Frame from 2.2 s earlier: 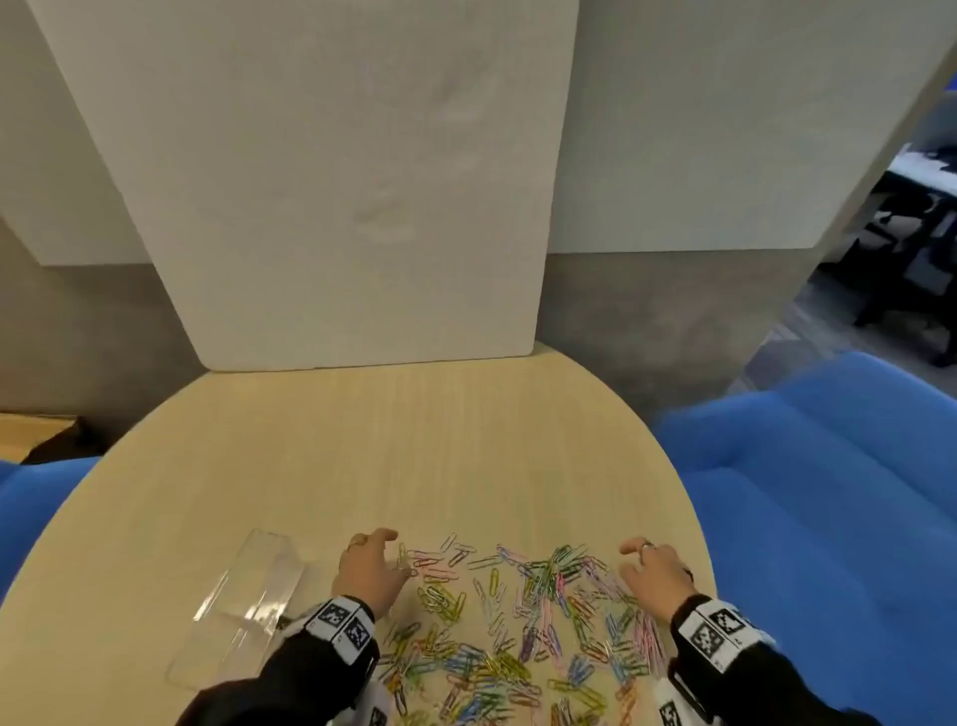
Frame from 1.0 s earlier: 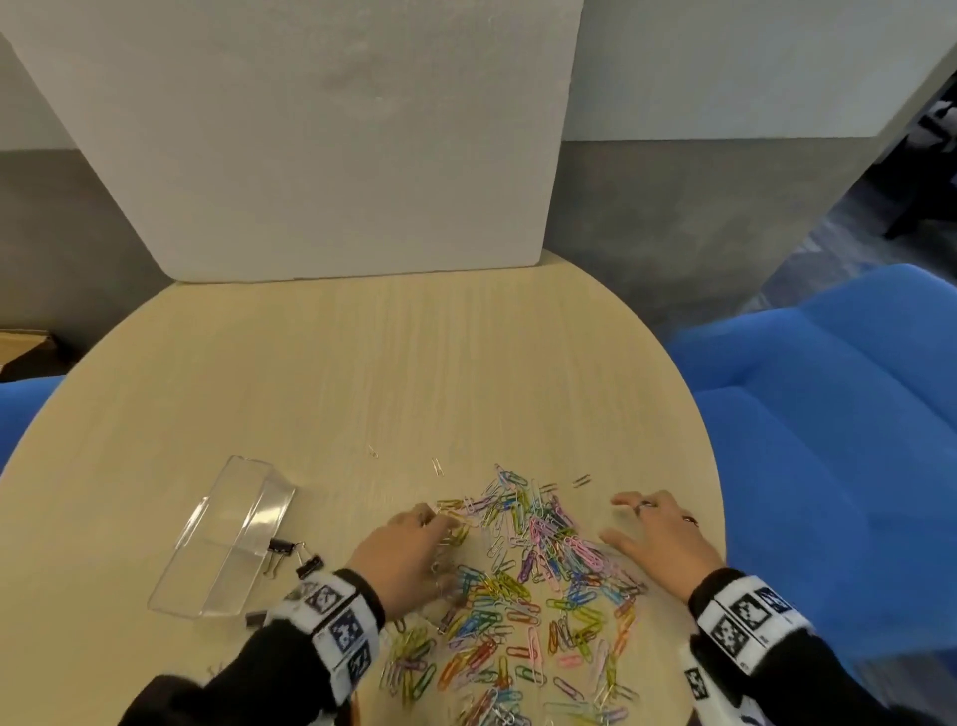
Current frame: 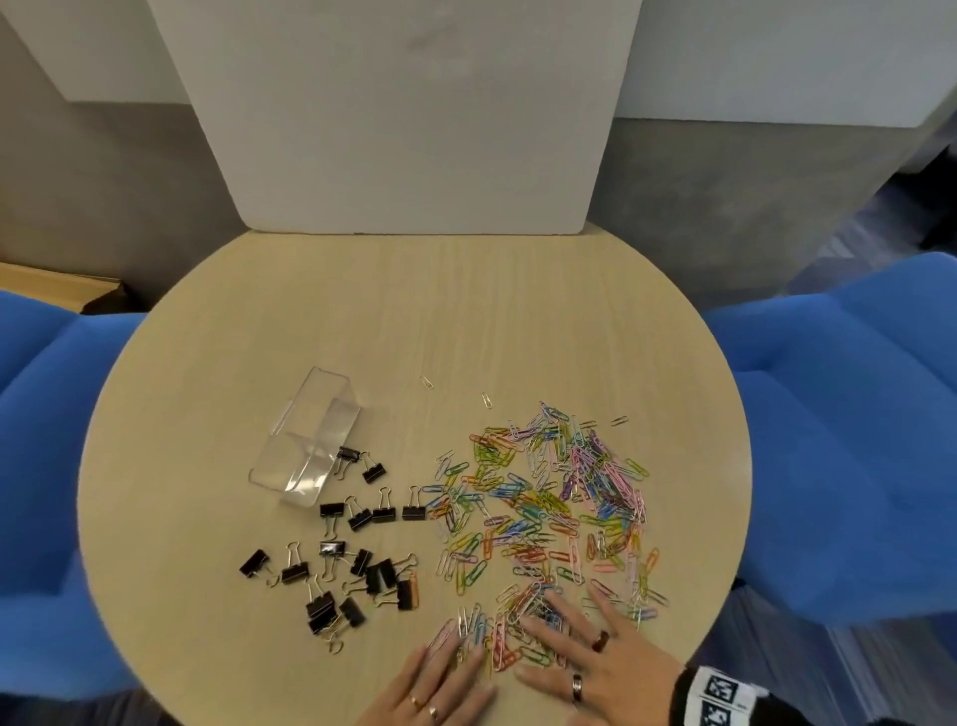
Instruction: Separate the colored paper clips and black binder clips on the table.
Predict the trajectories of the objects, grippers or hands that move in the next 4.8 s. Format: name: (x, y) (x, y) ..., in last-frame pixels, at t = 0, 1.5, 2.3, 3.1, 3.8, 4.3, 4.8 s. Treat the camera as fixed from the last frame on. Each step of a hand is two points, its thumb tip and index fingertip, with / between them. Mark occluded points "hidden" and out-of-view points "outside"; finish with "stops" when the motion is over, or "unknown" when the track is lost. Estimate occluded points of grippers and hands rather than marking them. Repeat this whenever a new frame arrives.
pile of colored paper clips: (546, 524) (528, 513) (524, 511) (513, 494) (522, 479) (529, 474) (497, 514)
pile of black binder clips: (347, 551) (341, 554) (340, 544) (332, 536) (318, 525) (316, 520) (333, 530)
left hand: outside/(474, 693) (394, 683)/(382, 591) (393, 627)/(370, 572) (411, 623)/(392, 569) (430, 564)/(419, 497) (406, 574)/(380, 569) (460, 584)/(461, 552)
right hand: (557, 724)/(521, 650) (441, 624)/(424, 600) (422, 621)/(415, 584) (465, 597)/(450, 576) (447, 531)/(435, 499) (457, 499)/(466, 493) (428, 420)/(425, 383)

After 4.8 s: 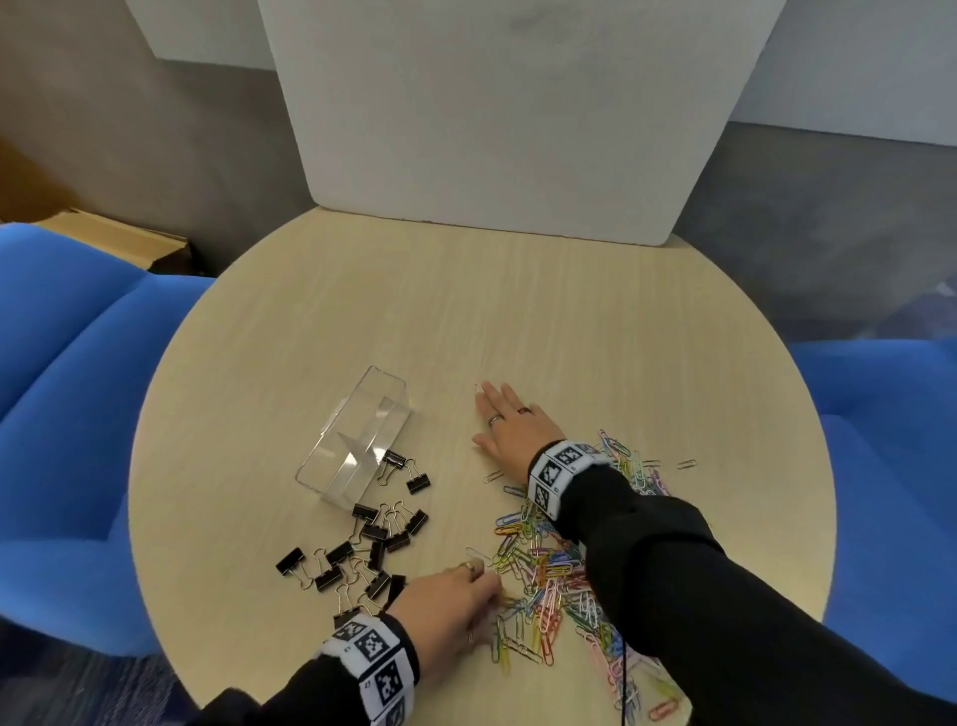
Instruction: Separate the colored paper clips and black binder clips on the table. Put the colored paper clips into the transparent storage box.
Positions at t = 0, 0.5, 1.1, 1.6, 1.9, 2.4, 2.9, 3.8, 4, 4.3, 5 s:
transparent storage box: (354, 439) (354, 439) (354, 439) (354, 439) (370, 419) (432, 409) (452, 425) stops
pile of colored paper clips: (561, 576) (611, 544) (627, 540) (595, 550) (558, 543) (514, 538) stops
bunch of colored paper clips: hidden hidden hidden hidden hidden (538, 495) (539, 424) (450, 430) (451, 427) (447, 438) (448, 435)
left hand: (497, 622)/(500, 585) (550, 581)/(509, 502) (534, 488)/(528, 435) (426, 411)/(379, 346) (385, 477)/(341, 398) (400, 437)/(429, 375) (420, 441)/(452, 389) stops
right hand: (479, 434)/(480, 393) (612, 449)/(622, 420) (637, 466)/(664, 438) (542, 485)/(579, 434) (516, 513)/(531, 466) (544, 498)/(531, 485) (537, 420)/(520, 416) (472, 419)/(440, 403) (463, 412)/(452, 399) (460, 448)/(454, 431) (480, 429)/(470, 430)

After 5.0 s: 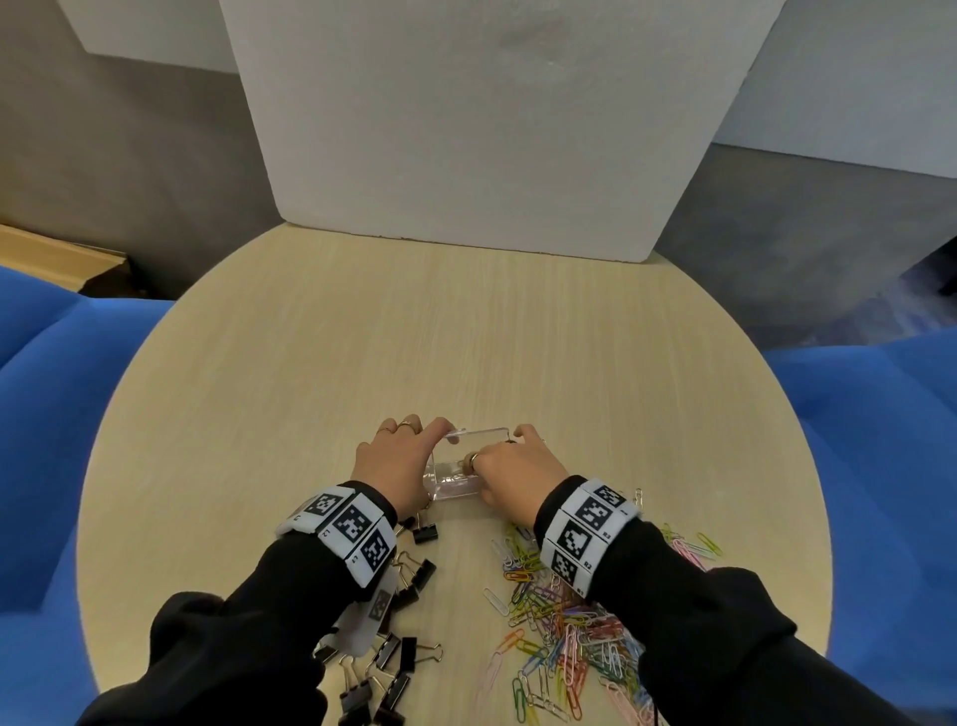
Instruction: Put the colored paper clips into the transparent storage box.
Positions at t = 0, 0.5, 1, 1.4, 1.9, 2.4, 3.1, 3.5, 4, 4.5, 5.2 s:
transparent storage box: (452, 466) (462, 456) (481, 458) (488, 461) (479, 460) (462, 462) (459, 456) (457, 451) (467, 448) (470, 447) (474, 455)
pile of colored paper clips: (568, 629) (568, 629) (600, 643) (607, 641) (573, 641) (573, 641) (573, 641) (573, 641) (573, 641) (585, 632) (594, 619)
bunch of colored paper clips: (452, 475) (470, 459) (470, 459) (470, 459) (470, 459) (470, 459) hidden hidden hidden hidden hidden
bunch of colored paper clips: hidden hidden hidden (542, 606) (565, 538) (486, 420) (461, 461) (449, 464) (470, 455) stops
left hand: (429, 485)/(450, 428) (431, 474)/(451, 421) (424, 471)/(452, 419) (430, 470)/(450, 421) (430, 474)/(450, 423) (435, 478)/(450, 423) (434, 475)/(452, 422) (429, 471)/(451, 421) (420, 464)/(447, 414) stops
right hand: (487, 467)/(475, 467) (527, 473)/(539, 441) (512, 622)/(499, 528) (543, 635)/(527, 586) (549, 533)/(541, 530) (482, 408)/(476, 401) (470, 472)/(473, 452) (453, 485)/(462, 475) (468, 540)/(459, 531) (518, 551)/(504, 536) (658, 496)/(650, 494)

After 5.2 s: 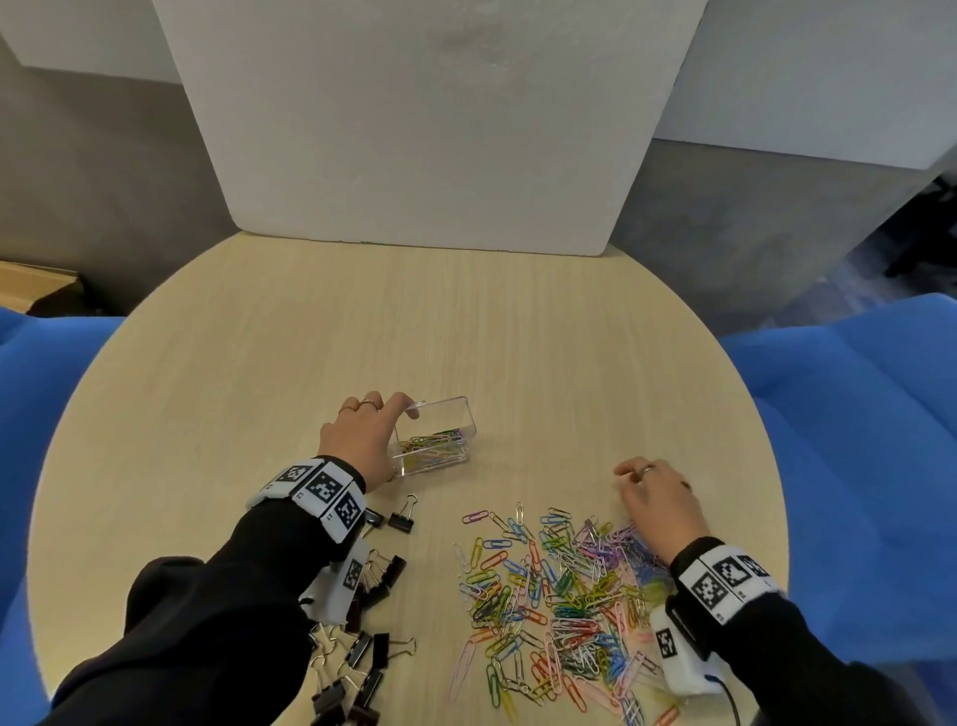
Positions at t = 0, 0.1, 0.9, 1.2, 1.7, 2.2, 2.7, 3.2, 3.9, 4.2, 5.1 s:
transparent storage box: (422, 437) (422, 437) (421, 438) (421, 438) (423, 452) (417, 456) (418, 455) (417, 454) (418, 454) (420, 455) (426, 447)
pile of colored paper clips: (561, 602) (561, 602) (549, 602) (533, 607) stops
bunch of colored paper clips: hidden hidden (575, 551) (572, 532) (521, 454) (429, 453) (432, 458) (430, 461) (420, 461) (423, 462) (441, 446)
left hand: (385, 460)/(410, 412) (386, 459)/(410, 411) (392, 464)/(410, 411) (393, 464)/(410, 411) (392, 481)/(412, 423) (391, 478)/(410, 418) (391, 475)/(413, 420) (392, 476)/(411, 417) (395, 475)/(414, 420) (399, 478)/(416, 421) (399, 467)/(416, 415)
right hand: (620, 477)/(614, 475) (661, 487)/(662, 485) (556, 578)/(562, 530) (558, 545)/(560, 524) (503, 465)/(501, 449) (448, 462)/(424, 440) (431, 457)/(439, 444) (446, 453)/(419, 424) (436, 459)/(432, 456) (443, 461)/(434, 452) (507, 406)/(502, 410)

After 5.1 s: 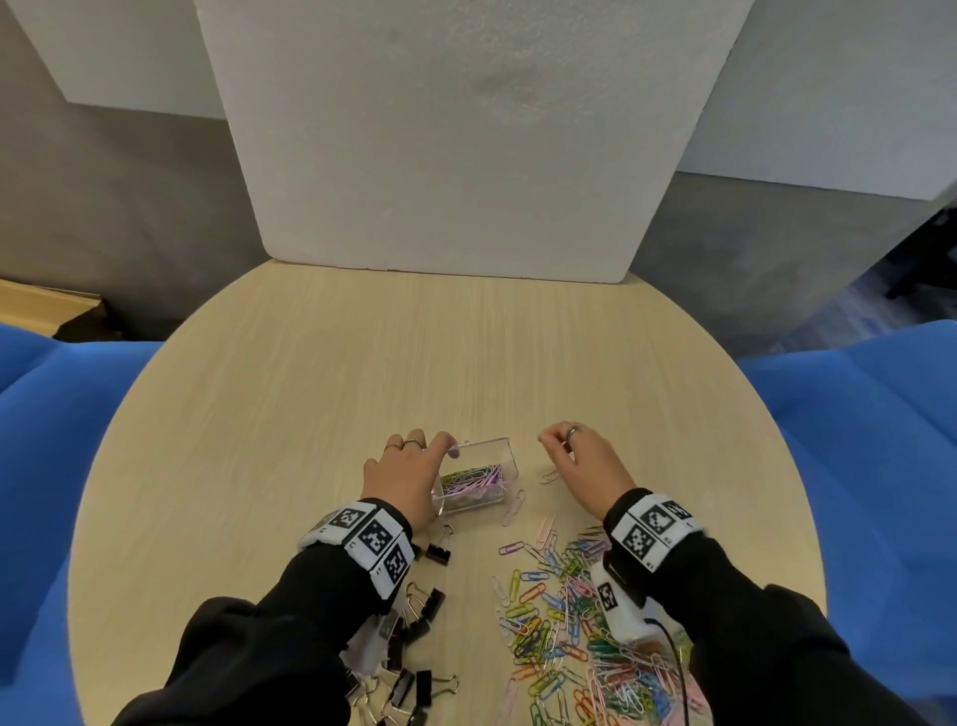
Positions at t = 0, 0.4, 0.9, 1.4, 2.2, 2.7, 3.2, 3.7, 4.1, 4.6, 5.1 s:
pile of colored paper clips: (576, 636) (579, 640) (596, 650) (608, 646) (580, 643) stops
bunch of colored paper clips: hidden hidden hidden hidden (567, 588) (557, 566) (534, 455) (474, 484) stops
left hand: (436, 497)/(452, 445) (438, 491)/(454, 428) (517, 567)/(525, 523) (550, 579)/(556, 532) (505, 462)/(526, 438) (470, 507)/(446, 428) (446, 502)/(452, 437) stops
right hand: (542, 436)/(536, 439) (549, 542)/(541, 513) (560, 542)/(523, 522) (626, 561)/(614, 557) (555, 637)/(547, 554) (555, 566)/(549, 553) (521, 459)/(514, 450) (478, 486)/(475, 470) (491, 495)/(475, 484) (483, 483)/(474, 474) (482, 483)/(469, 459)

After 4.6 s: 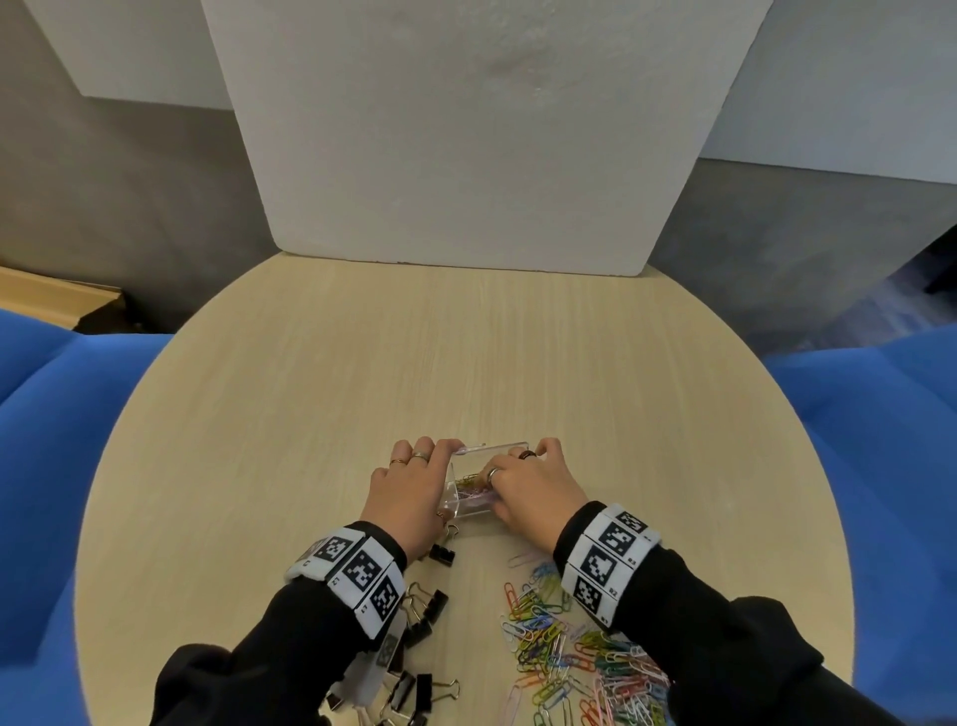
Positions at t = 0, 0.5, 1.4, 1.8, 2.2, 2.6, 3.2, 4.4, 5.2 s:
pile of colored paper clips: (580, 659) (580, 659) (608, 667) (591, 653) (605, 633) (590, 624) (584, 635) (575, 633) (575, 633)
bunch of colored paper clips: (474, 488) (480, 484) (494, 482) stops
bunch of colored paper clips: hidden hidden hidden hidden hidden hidden hidden (613, 610) (532, 449)
left hand: (450, 502)/(458, 433) (449, 500)/(458, 431) (548, 698)/(544, 665) (544, 676)/(543, 649) outside outside/(670, 725) outside/(540, 663) (480, 470)/(466, 421) (452, 500)/(455, 433)
right hand: (489, 483)/(480, 474) (488, 484)/(475, 458) (650, 690)/(685, 721) (625, 657)/(634, 679) outside/(757, 693) (664, 666)/(683, 634) (649, 617)/(674, 643) (593, 621)/(591, 591) (516, 458)/(505, 445)

